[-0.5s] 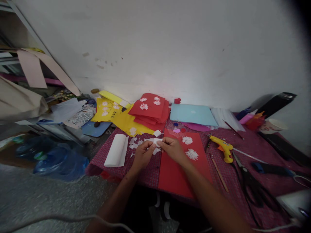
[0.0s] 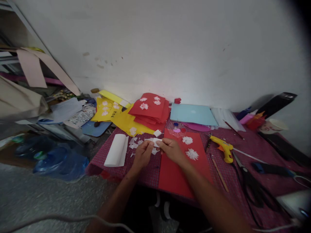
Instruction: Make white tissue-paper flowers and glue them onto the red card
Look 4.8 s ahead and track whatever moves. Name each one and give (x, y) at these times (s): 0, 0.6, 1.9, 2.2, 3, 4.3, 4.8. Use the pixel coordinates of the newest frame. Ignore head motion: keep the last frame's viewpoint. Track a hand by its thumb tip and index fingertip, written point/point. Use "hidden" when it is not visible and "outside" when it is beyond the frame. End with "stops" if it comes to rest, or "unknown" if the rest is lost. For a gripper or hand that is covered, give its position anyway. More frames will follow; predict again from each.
thin white tissue piece: (155, 142) (156, 142) hidden hidden (147, 145) stops
stack of folded white tissue squares: (157, 133) (157, 133) (166, 135) (172, 131) (169, 133) stops
left hand: (153, 143)/(155, 147) (155, 144)/(156, 148) (165, 136)/(165, 139) (171, 132)/(170, 134) (169, 132)/(167, 137) (168, 132)/(169, 134) (163, 131)/(169, 134)
right hand: (157, 141)/(158, 149) (158, 141)/(158, 145) (169, 134)/(169, 142) (174, 131)/(172, 136) (171, 133)/(171, 139) unknown

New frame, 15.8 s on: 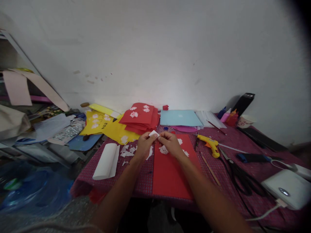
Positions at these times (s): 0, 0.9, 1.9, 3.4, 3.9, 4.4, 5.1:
left hand: (157, 135)/(156, 137) (158, 135)/(156, 138) (157, 136)/(156, 138) (157, 136)/(152, 131) (156, 137)/(158, 137) stops

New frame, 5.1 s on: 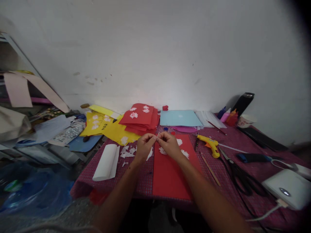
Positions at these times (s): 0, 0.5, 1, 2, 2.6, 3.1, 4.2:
stack of folded white tissue squares: (156, 136) (156, 135) (156, 135) (158, 134) (159, 135) (159, 135) (149, 139)
small folded white tissue piece: hidden hidden hidden hidden (155, 133) (152, 132) (140, 128)
left hand: (155, 137)/(156, 139) (153, 136)/(153, 139) (151, 134)/(151, 137) (152, 135)/(153, 137) (151, 133)/(151, 135) (149, 132)/(148, 134) (135, 130)/(136, 132)
right hand: (157, 138)/(159, 141) (156, 137)/(160, 140) (157, 138)/(160, 140) (160, 135)/(160, 139) (160, 135)/(160, 138) (161, 135)/(160, 138) (151, 144)/(149, 144)

